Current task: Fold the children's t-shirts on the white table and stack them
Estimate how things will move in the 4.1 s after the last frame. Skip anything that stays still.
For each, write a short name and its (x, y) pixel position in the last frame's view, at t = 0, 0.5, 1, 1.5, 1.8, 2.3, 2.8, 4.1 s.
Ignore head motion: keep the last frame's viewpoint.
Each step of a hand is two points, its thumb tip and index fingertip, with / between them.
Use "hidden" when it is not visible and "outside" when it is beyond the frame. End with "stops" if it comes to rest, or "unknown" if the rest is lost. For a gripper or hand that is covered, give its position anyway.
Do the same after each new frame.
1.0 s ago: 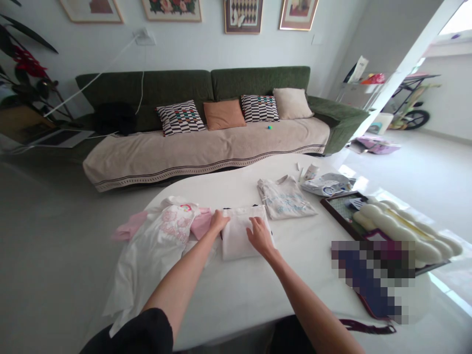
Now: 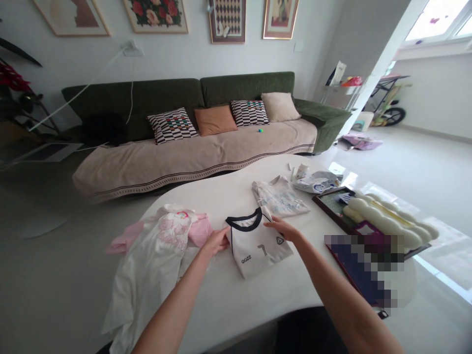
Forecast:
white t-shirt with dark collar and number 7: (258, 244) (261, 242) (285, 185) (289, 193) (286, 190) (276, 193) stops
white t-shirt with pink print and rainbow: (153, 265) (153, 265) (153, 265) (153, 265) (153, 265) (153, 265) hidden (223, 208)
left hand: (231, 227)/(230, 234) (248, 254)/(244, 240) (270, 195)/(263, 192) (274, 207)/(265, 200) (281, 202)/(269, 187) (279, 224)/(269, 200) unknown
right hand: (264, 224)/(263, 220) (278, 245)/(271, 229) (294, 192)/(293, 186) (301, 200)/(300, 193) (289, 194)/(288, 183) unknown

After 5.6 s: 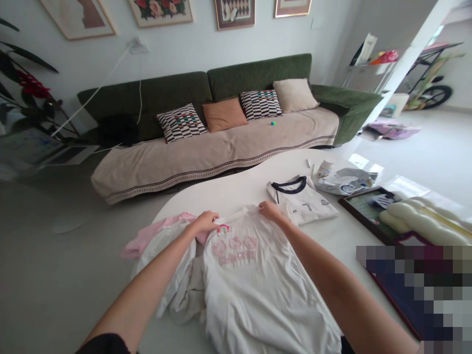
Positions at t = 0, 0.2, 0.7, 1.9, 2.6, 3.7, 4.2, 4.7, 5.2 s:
white t-shirt with pink print and rainbow: (254, 280) (258, 285) (261, 309) hidden outside hidden hidden hidden hidden
left hand: (220, 229)/(220, 224) (220, 247)/(219, 244) (218, 242)/(220, 240) (135, 144)/(136, 148) (234, 218)/(239, 216) (172, 198)/(182, 197) (269, 158)/(259, 164) (227, 159)/(240, 122) unknown
right hand: (263, 210)/(259, 209) (276, 214)/(269, 212) (281, 233)/(278, 234) (394, 61)/(393, 74) (272, 202)/(271, 205) (305, 175)/(300, 179) (294, 107)/(295, 134) unknown

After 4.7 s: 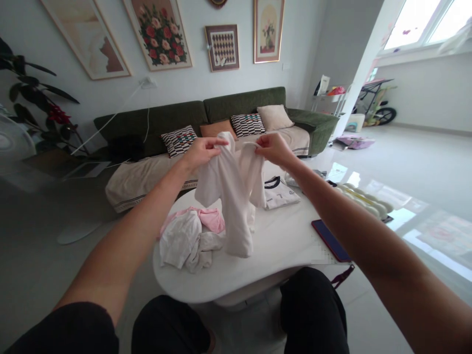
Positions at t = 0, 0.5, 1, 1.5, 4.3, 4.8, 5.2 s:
white t-shirt with pink print and rainbow: (235, 189) (241, 178) (244, 216) (252, 220) (257, 224) stops
left hand: (223, 153)/(226, 143) (176, 151)/(179, 144) (206, 186)/(208, 185) (212, 200)/(210, 202) (212, 201)/(213, 201) (228, 204)/(229, 199) (238, 208)/(234, 201)

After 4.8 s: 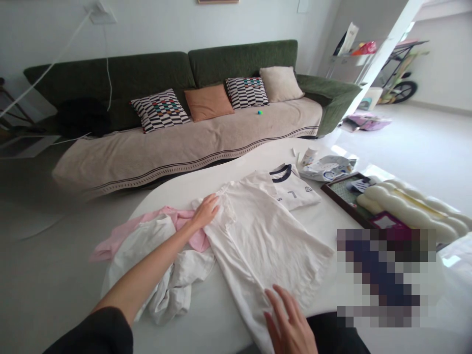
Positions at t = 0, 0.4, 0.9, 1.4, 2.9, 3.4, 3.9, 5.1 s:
white t-shirt with pink print and rainbow: (265, 246) (265, 246) (265, 244) (264, 248) (256, 260) (256, 260) (257, 261) (247, 244)
left hand: (217, 206)/(219, 197) (232, 211)/(227, 200) (264, 179)/(276, 178) (245, 176)/(246, 177) (256, 217)/(252, 203) outside/(282, 305) (253, 349)/(276, 321) (219, 226)/(224, 225)

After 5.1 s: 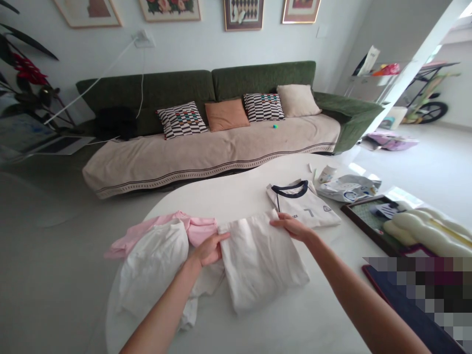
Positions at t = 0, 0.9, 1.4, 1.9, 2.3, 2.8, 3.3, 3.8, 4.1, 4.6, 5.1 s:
white t-shirt with pink print and rainbow: (260, 260) (262, 265) (277, 281) (261, 247) (261, 249) (285, 208) (302, 202) (305, 202) (308, 205) stops
plain white t-shirt: (159, 267) (159, 267) (159, 267) (159, 267) (159, 267) (159, 267) (159, 267) (159, 267) (159, 267) (159, 267) (165, 275)
left hand: (233, 237)/(237, 237) (235, 249)/(235, 249) (227, 228)/(237, 246) (232, 224)/(233, 225) (238, 242)/(237, 243) (270, 208)/(261, 193) unknown
right hand: (270, 225)/(266, 223) (234, 256)/(235, 242) (285, 267)/(272, 268) (269, 221)/(270, 219) (279, 238)/(279, 235) (310, 199)/(304, 191) (324, 196)/(321, 191) (313, 197)/(312, 185) (299, 204)/(301, 190) (296, 261)/(291, 249) (238, 341)/(229, 328)

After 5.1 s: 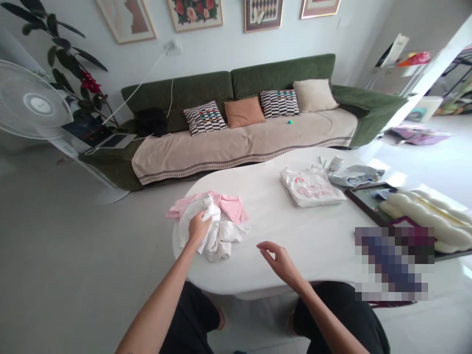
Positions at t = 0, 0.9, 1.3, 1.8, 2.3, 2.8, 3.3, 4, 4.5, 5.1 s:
plain white t-shirt: (209, 227) (257, 243) (243, 212) (245, 203) (234, 205) (254, 205) (258, 201) (263, 183) (268, 169) (282, 181)
left hand: (215, 221)/(213, 218) (224, 246)/(228, 241) (224, 187)/(222, 187) (245, 156)/(242, 161) (240, 157)/(236, 160) (223, 167)/(219, 166) (224, 181)/(221, 180) (221, 153)/(222, 154) (218, 134)/(216, 133) (228, 182)/(227, 170)
right hand: (262, 249)/(257, 246) (281, 235)/(280, 225) (297, 188)/(293, 190) (285, 195)/(285, 187) (254, 193)/(255, 187) (293, 173)/(293, 166) (310, 161)/(303, 161) (313, 140)/(309, 142) (336, 117)/(324, 115) (381, 119)/(372, 128)

